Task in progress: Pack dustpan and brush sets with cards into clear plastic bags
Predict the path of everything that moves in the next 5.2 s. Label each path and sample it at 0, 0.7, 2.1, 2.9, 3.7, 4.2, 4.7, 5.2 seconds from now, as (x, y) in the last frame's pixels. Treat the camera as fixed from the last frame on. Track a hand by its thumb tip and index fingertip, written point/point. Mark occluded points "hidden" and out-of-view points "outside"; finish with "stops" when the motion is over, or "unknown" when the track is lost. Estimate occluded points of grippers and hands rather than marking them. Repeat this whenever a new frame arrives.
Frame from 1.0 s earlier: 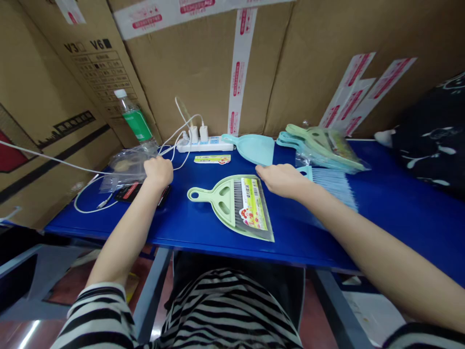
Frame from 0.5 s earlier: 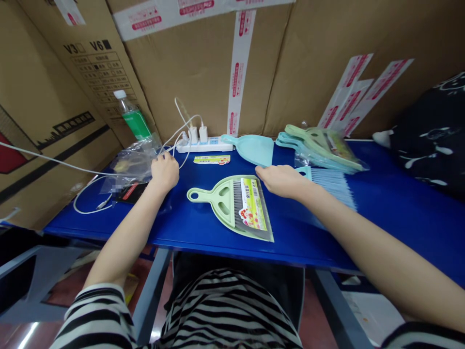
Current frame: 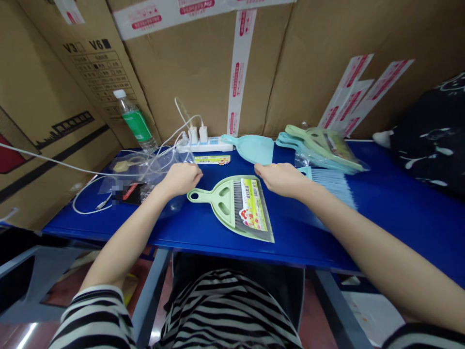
clear plastic bag: (167, 181) (176, 186) (179, 188) (179, 188) (183, 189) (182, 189) (180, 192) (181, 193)
right hand: (264, 175)/(256, 174) (251, 174)/(250, 179) (260, 178)/(258, 184) (255, 174)/(246, 178) (255, 173)/(251, 177) (252, 176)/(250, 182) (253, 172)/(251, 181) (247, 179)/(253, 183)

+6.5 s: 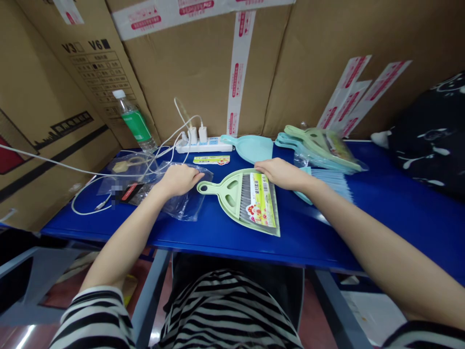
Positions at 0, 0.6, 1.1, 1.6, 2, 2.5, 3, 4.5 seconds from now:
green dustpan and brush set with card: (246, 199) (245, 197) (242, 194) (234, 205) (235, 199) stops
clear plastic bag: (183, 195) (187, 195) (190, 196) (191, 198) (195, 200) (194, 199) (194, 199) (212, 195)
left hand: (201, 174)/(191, 183) (206, 173)/(195, 184) (208, 174)/(199, 184) (211, 175)/(201, 185) (214, 179)/(209, 186) (180, 168)/(181, 163) (175, 169)/(177, 165) (191, 176)/(196, 164)

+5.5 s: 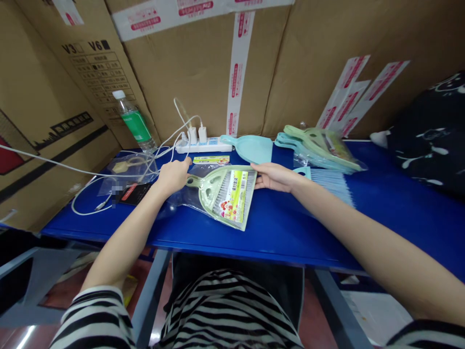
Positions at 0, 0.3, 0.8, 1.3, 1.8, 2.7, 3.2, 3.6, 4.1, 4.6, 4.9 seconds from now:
right hand: (245, 167)/(239, 172) (245, 166)/(237, 170) (240, 173)/(235, 164) (244, 175)/(239, 160) (239, 179)/(235, 172) (245, 174)/(242, 166) (240, 178)/(238, 171) (239, 178)/(237, 170) (238, 178)/(233, 171) (244, 176)/(237, 169) (243, 177)/(237, 169)

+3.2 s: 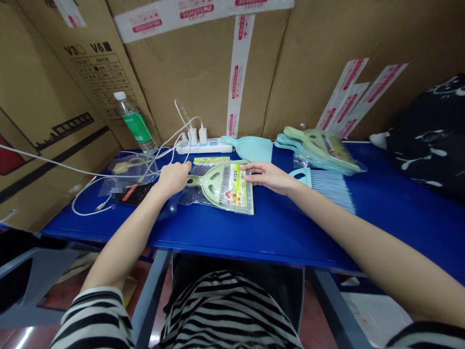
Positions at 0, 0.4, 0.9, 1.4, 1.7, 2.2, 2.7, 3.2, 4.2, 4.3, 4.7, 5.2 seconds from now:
left hand: (183, 175)/(186, 171) (183, 175)/(185, 171) (184, 175)/(186, 171) (183, 174)/(185, 170) (183, 174)/(185, 170) (183, 174)/(185, 170) (183, 174)/(185, 170) (183, 175)/(185, 171) (179, 173)/(181, 169) (178, 173)/(180, 168) (174, 170)/(178, 167) (174, 170)/(179, 167)

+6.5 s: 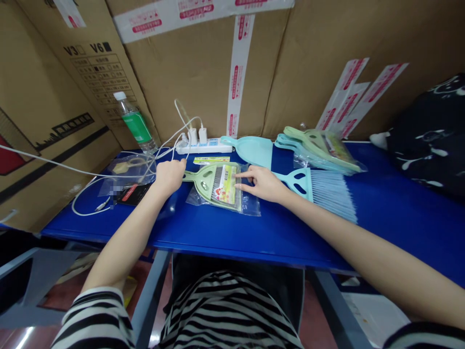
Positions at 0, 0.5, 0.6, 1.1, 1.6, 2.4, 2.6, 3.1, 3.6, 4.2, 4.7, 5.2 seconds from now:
clear plastic bag: (225, 189) (225, 189) (225, 189) (223, 191) (223, 191) (223, 191) (222, 192) (223, 193) (223, 193) (223, 196) (224, 201) (224, 201)
left hand: (177, 170)/(181, 167) (175, 170)/(181, 167) (175, 170)/(181, 167) (175, 169)/(181, 166) (184, 170)/(187, 167) (180, 171)/(182, 170) (181, 171)/(182, 170) (186, 170)/(187, 171) (191, 171)/(190, 173) (192, 170)/(191, 172) stops
right hand: (234, 185)/(229, 178) (246, 179)/(232, 177) (247, 180)/(233, 176) (249, 184)/(236, 176) (248, 186)/(239, 180) (248, 188)/(240, 181) (249, 190)/(240, 180) (250, 178)/(244, 177) (248, 177)/(244, 172) (255, 180)/(249, 181) (247, 186)/(258, 190) (251, 182)/(250, 183)

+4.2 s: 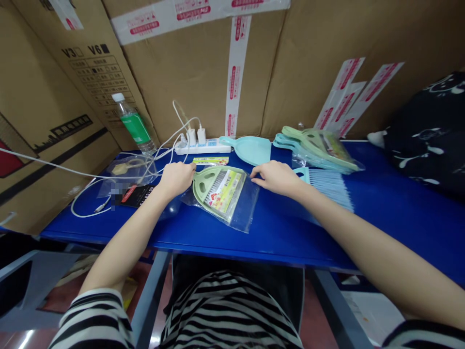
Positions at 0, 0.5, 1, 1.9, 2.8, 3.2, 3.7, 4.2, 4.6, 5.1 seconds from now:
green dustpan and brush set with card: (217, 189) (217, 193) (217, 192) (220, 196) (223, 197) (224, 197) (231, 198) stops
clear plastic bag: (222, 196) (223, 201) (223, 201) (224, 207) (226, 209) (226, 209) (232, 208) stops
left hand: (190, 171)/(190, 172) (192, 171)/(191, 172) (193, 171)/(191, 172) (193, 175)/(200, 175) (197, 178)/(203, 178) (205, 177)/(202, 179) (205, 178)/(197, 182) (205, 181)/(202, 181) stops
right hand: (253, 180)/(248, 181) (245, 186)/(257, 189) (250, 182)/(249, 183) (245, 198)/(260, 197) (240, 193)/(259, 194) (238, 195)/(256, 193) (252, 196)/(267, 196) (253, 196)/(269, 196) (253, 196)/(267, 194) (255, 194)/(267, 193)

